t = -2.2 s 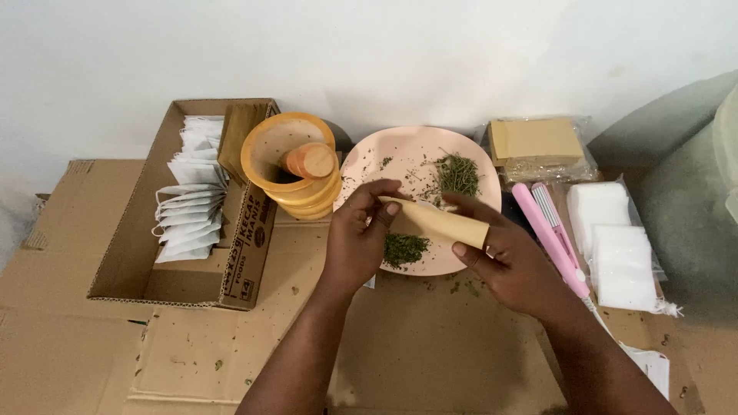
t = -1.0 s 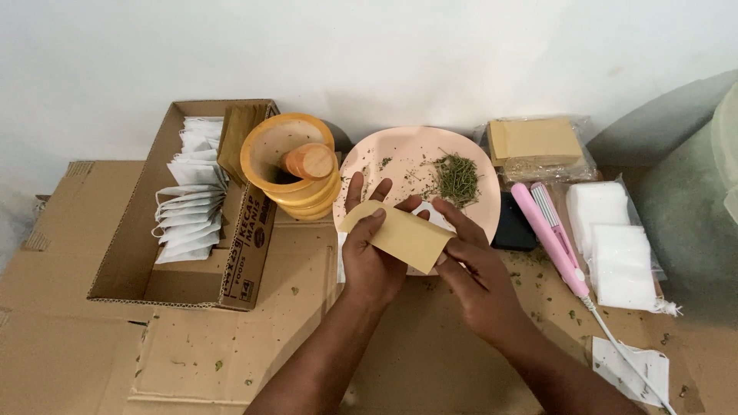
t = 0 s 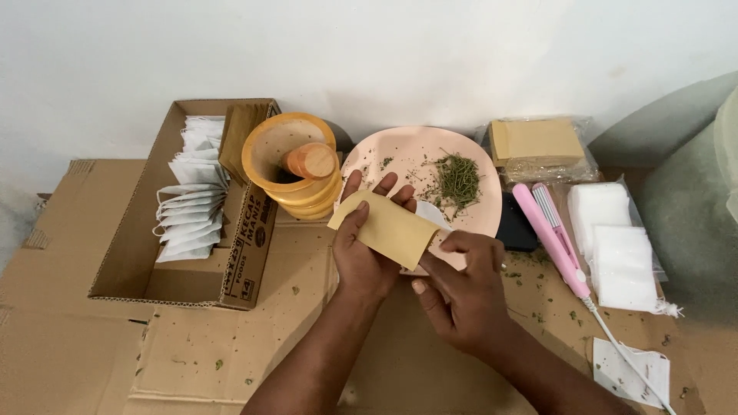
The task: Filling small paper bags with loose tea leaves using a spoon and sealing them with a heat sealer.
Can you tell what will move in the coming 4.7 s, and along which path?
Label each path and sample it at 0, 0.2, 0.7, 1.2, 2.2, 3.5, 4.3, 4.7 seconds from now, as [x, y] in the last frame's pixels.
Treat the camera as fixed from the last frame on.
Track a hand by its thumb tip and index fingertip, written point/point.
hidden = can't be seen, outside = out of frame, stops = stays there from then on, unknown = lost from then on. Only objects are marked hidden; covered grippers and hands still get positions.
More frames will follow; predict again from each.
brown paper pouch: [389, 228] [391, 230] [412, 240] [412, 240] [433, 278] [318, 263] [345, 257] [350, 254]
filled white tea bag: [348, 255] [348, 255] [348, 255] [348, 255] [348, 255] [355, 265] [406, 242] [399, 244]
left hand: [367, 205]/[359, 174] [369, 206]/[362, 177] [401, 218]/[393, 179] [399, 212]/[393, 178] [425, 302]/[452, 245] [321, 285]/[338, 226] [343, 277]/[353, 224] [348, 277]/[355, 223]
right hand: [420, 282]/[420, 256] [423, 278]/[420, 256] [431, 290]/[429, 281] [424, 284]/[433, 281] [451, 297]/[451, 297] [358, 246]/[355, 222] [421, 228]/[420, 223] [408, 231]/[407, 227]

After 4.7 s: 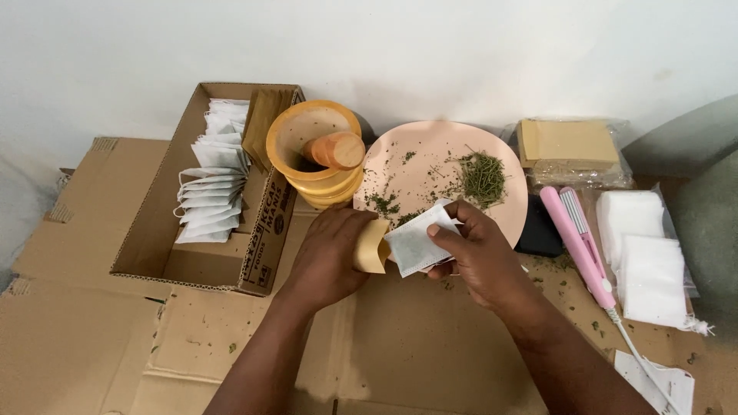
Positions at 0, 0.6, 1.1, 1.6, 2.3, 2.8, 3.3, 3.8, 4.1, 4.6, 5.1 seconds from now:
brown paper pouch: [369, 247] [374, 249] [377, 252] [378, 252] [383, 253] [384, 254] [381, 253] [404, 248] [411, 255] [413, 260] [440, 207]
filled white tea bag: [422, 240] [417, 242] [417, 245] [414, 248] [413, 252] [411, 255] [407, 253] [434, 259] [439, 270] [439, 275] [462, 217]
left hand: [365, 269]/[376, 215] [367, 268]/[380, 218] [369, 270]/[382, 219] [371, 273]/[382, 216] [374, 274]/[385, 216] [373, 274]/[385, 219] [374, 279]/[386, 218] [415, 292]/[443, 225] [412, 292]/[455, 234] [412, 294]/[453, 258] [397, 196]/[407, 177]
right hand: [431, 226]/[429, 222] [423, 231]/[425, 226] [415, 248]/[429, 234] [408, 253]/[422, 237] [406, 257]/[423, 236] [411, 258]/[427, 232] [420, 240]/[431, 219] [463, 253]/[452, 251] [460, 264]/[436, 256] [446, 270]/[427, 263] [474, 223]/[461, 201]

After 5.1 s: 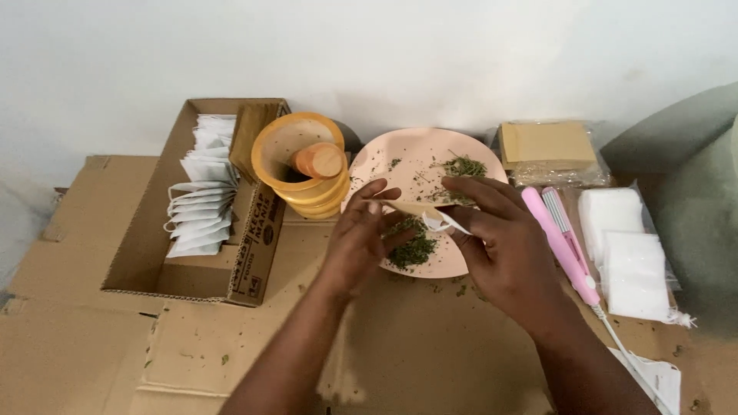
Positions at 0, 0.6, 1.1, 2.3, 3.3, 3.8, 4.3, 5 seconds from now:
brown paper pouch: [417, 212] [404, 218] [407, 218] [401, 218] [404, 221] [400, 220] [405, 224] [392, 213]
filled white tea bag: [438, 221] [413, 240] hidden hidden hidden hidden hidden hidden
left hand: [376, 204]/[386, 185] [385, 186]/[387, 183] [386, 195]/[386, 178] [381, 197]/[377, 174] [386, 201]/[379, 179] [377, 196]/[377, 176] [385, 200]/[385, 176] [362, 192]/[366, 177]
right hand: [449, 227]/[436, 206] [435, 258]/[426, 243] [439, 258]/[431, 240] [437, 255]/[432, 240] [427, 271]/[419, 229] [438, 270]/[425, 252] [429, 261]/[407, 208] [411, 262]/[418, 242]

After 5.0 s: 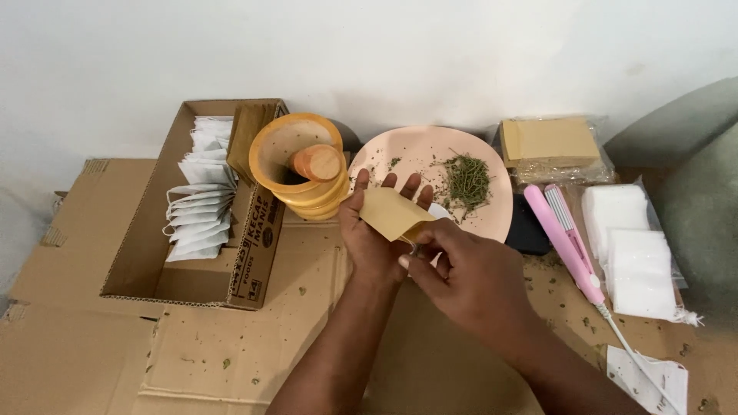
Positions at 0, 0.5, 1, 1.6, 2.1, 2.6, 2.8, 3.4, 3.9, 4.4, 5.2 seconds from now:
brown paper pouch: [393, 213] [396, 215] [395, 214] [396, 214] [397, 215] [399, 215] [402, 216] [402, 216] [401, 216] [396, 215] [421, 242]
left hand: [362, 192]/[366, 177] [364, 191]/[371, 175] [362, 191]/[376, 179] [364, 190]/[370, 183] [369, 189]/[374, 184] [371, 183]/[396, 185] [373, 188]/[379, 182] [372, 188]/[378, 182] [366, 189]/[376, 178] [362, 189]/[371, 183] [382, 220]/[382, 176]
right hand: [412, 263]/[420, 243] [429, 236]/[431, 235] [431, 243]/[419, 226] [440, 242]/[411, 223] [433, 245]/[420, 226] [434, 254]/[416, 230] [432, 255]/[427, 240] [435, 252]/[426, 234] [430, 253]/[422, 239] [439, 239]/[427, 208] [467, 220]/[461, 221]

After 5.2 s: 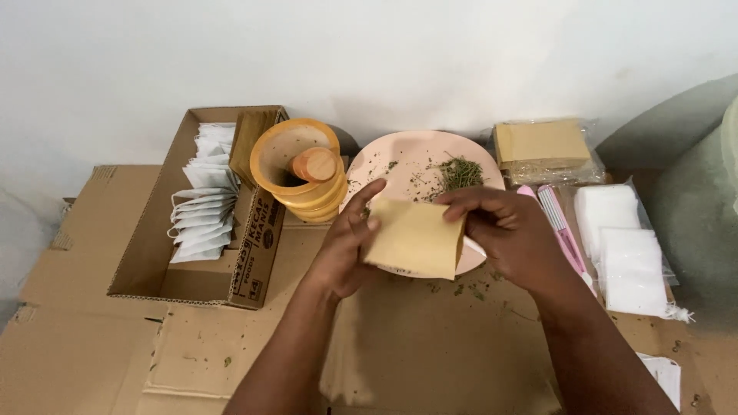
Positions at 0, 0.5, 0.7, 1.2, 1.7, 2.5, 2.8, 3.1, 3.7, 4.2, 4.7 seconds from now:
brown paper pouch: [415, 239] [387, 249] [391, 258] [391, 292] [390, 286] [391, 285] [390, 281] [390, 280] [385, 272] [372, 268] [364, 270]
left hand: [377, 218]/[379, 176] [376, 251]/[361, 230] [369, 258]/[366, 249] [388, 264]/[387, 271] [376, 250]/[375, 263] [377, 250]/[382, 255] [378, 254]/[379, 263] [372, 252]/[377, 261] [374, 251]/[370, 268] [362, 243]/[357, 252] [357, 248]/[367, 248]
right hand: [459, 217]/[453, 218] [419, 237]/[419, 199] [425, 232]/[422, 201] [401, 256]/[397, 224] [409, 249]/[403, 225] [411, 245]/[410, 218] [412, 246]/[411, 219] [416, 242]/[413, 218] [419, 235]/[420, 209] [546, 249]/[560, 230] [551, 260]/[564, 251]

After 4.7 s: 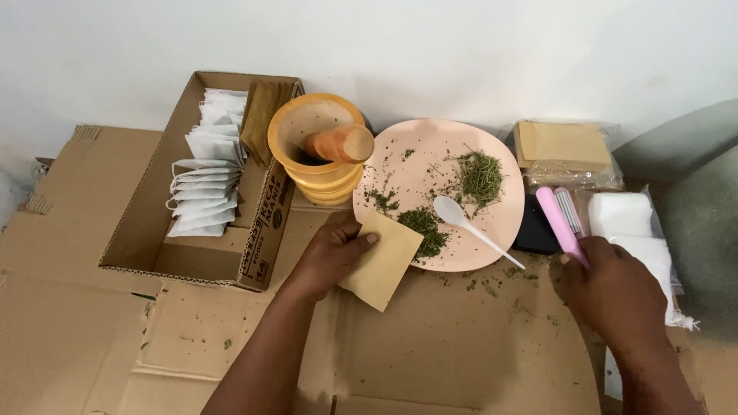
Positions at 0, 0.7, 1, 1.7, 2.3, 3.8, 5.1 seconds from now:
brown paper pouch: [382, 259] [391, 261] [393, 263] [398, 272] stops
pink heat sealer: [571, 240] [518, 215] [464, 243] [440, 254] [435, 253] stops
left hand: [377, 237]/[385, 238] [384, 237]/[379, 254] [385, 238]/[377, 255] [392, 245]/[373, 264] [394, 247]/[404, 251] [394, 247]/[404, 249] [395, 249]/[395, 260]
right hand: [569, 262]/[580, 254] [527, 243]/[527, 203] [467, 264]/[470, 230] [443, 278]/[444, 243] [437, 273]/[438, 241] stops

